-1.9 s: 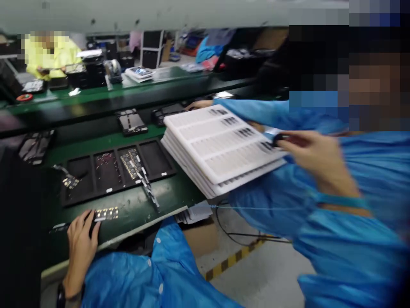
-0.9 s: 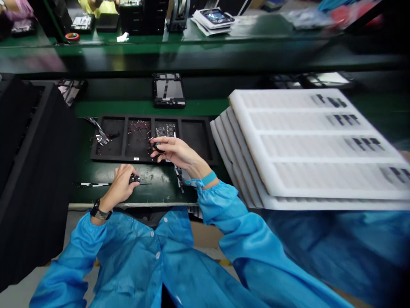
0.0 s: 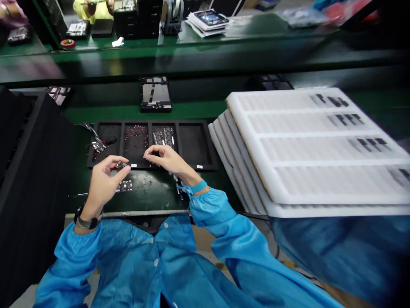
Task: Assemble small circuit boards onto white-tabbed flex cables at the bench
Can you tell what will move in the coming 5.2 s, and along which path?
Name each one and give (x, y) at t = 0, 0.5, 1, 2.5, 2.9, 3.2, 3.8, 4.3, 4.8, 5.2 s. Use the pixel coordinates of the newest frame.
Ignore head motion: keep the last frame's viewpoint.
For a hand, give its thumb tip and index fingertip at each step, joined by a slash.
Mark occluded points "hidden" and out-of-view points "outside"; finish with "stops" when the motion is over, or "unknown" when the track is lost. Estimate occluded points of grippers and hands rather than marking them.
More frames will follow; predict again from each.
small circuit board with white-tabbed flex cable: (121, 165) (139, 164) (139, 163) (137, 162) (137, 161) (128, 165) (75, 187) (64, 179) (110, 167) (122, 166)
left hand: (130, 167)/(127, 161) (147, 158)/(144, 162) (144, 159)/(144, 162) (147, 161)/(143, 161) (147, 161)/(143, 161) (139, 164)/(136, 163) (91, 180)/(90, 171) (82, 175)/(78, 166) (120, 159)/(112, 159) (130, 159)/(122, 159)
right hand: (144, 157)/(144, 158) (145, 157)/(146, 159) (145, 160)/(146, 163) (142, 165)/(145, 166) (142, 165)/(145, 166) (141, 167)/(143, 168) (129, 151)/(128, 151) (131, 151)/(132, 153) (132, 162)/(132, 164) (133, 164)/(134, 166)

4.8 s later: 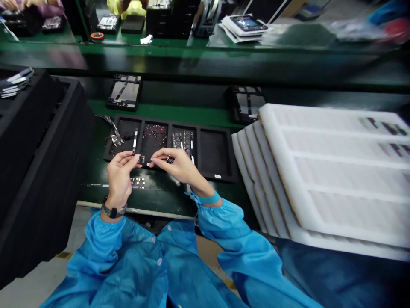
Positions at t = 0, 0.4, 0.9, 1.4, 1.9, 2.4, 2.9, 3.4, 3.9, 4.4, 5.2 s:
bunch of small black flex parts: (169, 160) (169, 162) (171, 162) (194, 146) (198, 145) (194, 146) (184, 154) (184, 154) (182, 158) (181, 160) (179, 160)
small circuit board with white-tabbed flex cable: (141, 160) (153, 160) (157, 161) (124, 109) (111, 88) (109, 84) (109, 84) (109, 84) hidden hidden hidden
small circuit board with white-tabbed flex cable: (142, 183) (142, 183) (142, 183) (142, 183) (142, 183) (142, 183) (139, 182) (138, 184) (142, 169) (167, 161) (165, 163)
left hand: (141, 155)/(131, 154) (150, 156)/(140, 155) (155, 160)/(144, 157) unknown
right hand: (151, 160)/(150, 161) (151, 162)/(151, 164) (151, 165)/(154, 166) (185, 148)/(185, 142) (191, 147)/(191, 142) (183, 149)/(185, 146) (176, 152)/(179, 150) (172, 152)/(174, 155) (170, 160)/(173, 160) (167, 163)/(170, 164) (168, 163)/(170, 165)

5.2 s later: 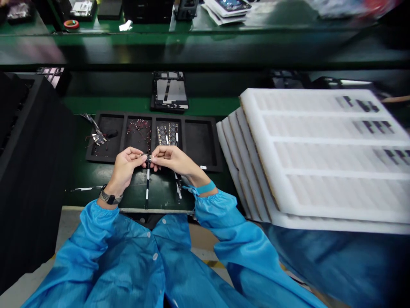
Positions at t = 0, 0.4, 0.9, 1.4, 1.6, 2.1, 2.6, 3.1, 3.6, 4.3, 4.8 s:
bunch of small black flex parts: (161, 156) (160, 157) (165, 149) (157, 145) (154, 143) (146, 139) (147, 155) (144, 164) (146, 165) (146, 166) (165, 148)
small circuit board with white-tabbed flex cable: (147, 160) (147, 160) (132, 162) (86, 174) (81, 176) (70, 184) (74, 174) (110, 169) (114, 169) (114, 172) (96, 114)
left hand: (151, 158)/(141, 154) (151, 158)/(142, 155) (135, 160)/(128, 157) (91, 171)/(91, 164) (91, 173)/(90, 167) (87, 179)/(88, 169) (94, 171)/(89, 164) (122, 162)/(116, 157) (127, 163)/(121, 157) (130, 166)/(123, 162) (106, 117)/(106, 110)
right hand: (149, 160)/(153, 161) (149, 162)/(152, 162) (152, 151)/(155, 152) (142, 135)/(143, 134) (141, 135)/(143, 133) (132, 145)/(134, 146) (130, 155)/(134, 158) (128, 167)/(131, 168) (130, 168)/(130, 171) (130, 170)/(132, 171) (152, 151)/(152, 145)

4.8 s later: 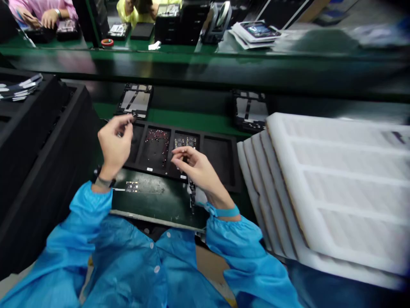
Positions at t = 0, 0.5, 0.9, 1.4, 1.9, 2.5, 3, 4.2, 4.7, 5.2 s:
bunch of small black flex parts: (184, 159) (198, 152) (193, 154) (175, 161) (179, 162) (178, 166) (175, 171) (173, 172) (176, 165) (171, 163)
small circuit board with white-tabbed flex cable: (130, 121) (135, 101) (133, 102) (133, 102) (133, 102) (133, 102) (133, 102) (133, 102) hidden hidden
small circuit board with white-tabbed flex cable: (135, 187) (135, 187) (135, 187) (132, 186) (129, 188) (146, 169) (159, 170) (158, 175) (137, 173) (104, 180)
left hand: (132, 124)/(133, 118) (131, 111)/(136, 108) (136, 189)/(139, 181) (133, 188)/(135, 185) (134, 186)/(132, 185) (154, 173)/(147, 165) (163, 166)/(154, 162) (163, 172)/(153, 167) (138, 171)/(130, 170) (103, 183)/(105, 173)
right hand: (171, 161)/(170, 154) (187, 152)/(193, 148) (184, 158)/(188, 153) (169, 166)/(171, 160) (168, 163)/(171, 163) (165, 168)/(168, 170) (160, 172)/(164, 175) (161, 176)/(162, 178) (161, 164)/(163, 166) (151, 158)/(149, 157)

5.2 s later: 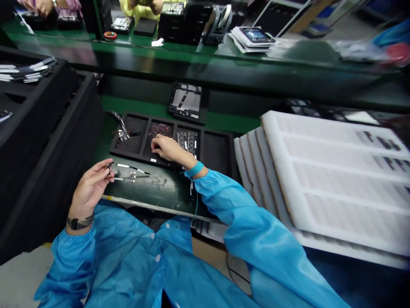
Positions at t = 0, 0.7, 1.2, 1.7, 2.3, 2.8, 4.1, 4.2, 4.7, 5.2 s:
bunch of small black flex parts: (176, 154) (170, 152) (175, 159) (176, 162) (173, 162) (175, 163) (205, 143) (202, 144) (181, 151) (181, 152)
small circuit board with white-tabbed flex cable: (111, 169) (118, 161) (153, 149) (170, 155) (165, 158) (169, 161) (145, 83) stops
left hand: (111, 170)/(112, 161) (121, 165)/(116, 159) (150, 155)/(139, 150) (162, 158)/(153, 155) (161, 159)/(151, 158) (164, 162)/(153, 161) (149, 115)/(152, 112) (147, 145)/(147, 144) (132, 178)/(132, 175) (132, 175)/(130, 170)
right hand: (154, 151)/(152, 150) (158, 155)/(157, 157) (161, 160)/(164, 164) (161, 162)/(163, 165) (159, 163)/(160, 165) (160, 167)/(162, 168) (194, 137)/(198, 139) (191, 141)/(194, 139) (172, 151)/(178, 147) (171, 154)/(173, 151)

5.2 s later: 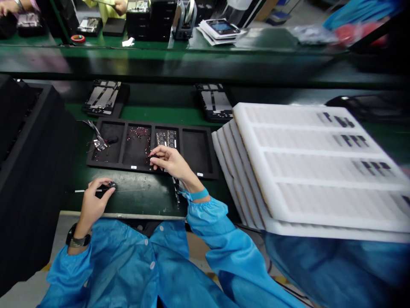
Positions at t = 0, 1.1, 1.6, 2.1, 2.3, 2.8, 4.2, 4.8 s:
bunch of small black flex parts: (158, 157) (151, 165) (153, 166) (153, 166) (152, 167) (152, 168) (148, 171) hidden
small circuit board with white-tabbed flex cable: (110, 187) (135, 174) (139, 171) (134, 170) (134, 169) (139, 171) (140, 174) (115, 174)
left hand: (113, 187)/(111, 182) (141, 172)/(140, 171) (145, 166)/(142, 171) (139, 167)/(137, 162) (139, 165)/(132, 163) (142, 168)/(134, 166) (143, 170)/(136, 169) (118, 173)/(113, 169)
right hand: (148, 160)/(151, 157) (144, 164)/(145, 169) (143, 168)/(144, 170) (143, 168)/(144, 171) (142, 168)/(143, 171) (142, 169)/(143, 171) (139, 174)/(143, 175) (149, 157)/(169, 161)

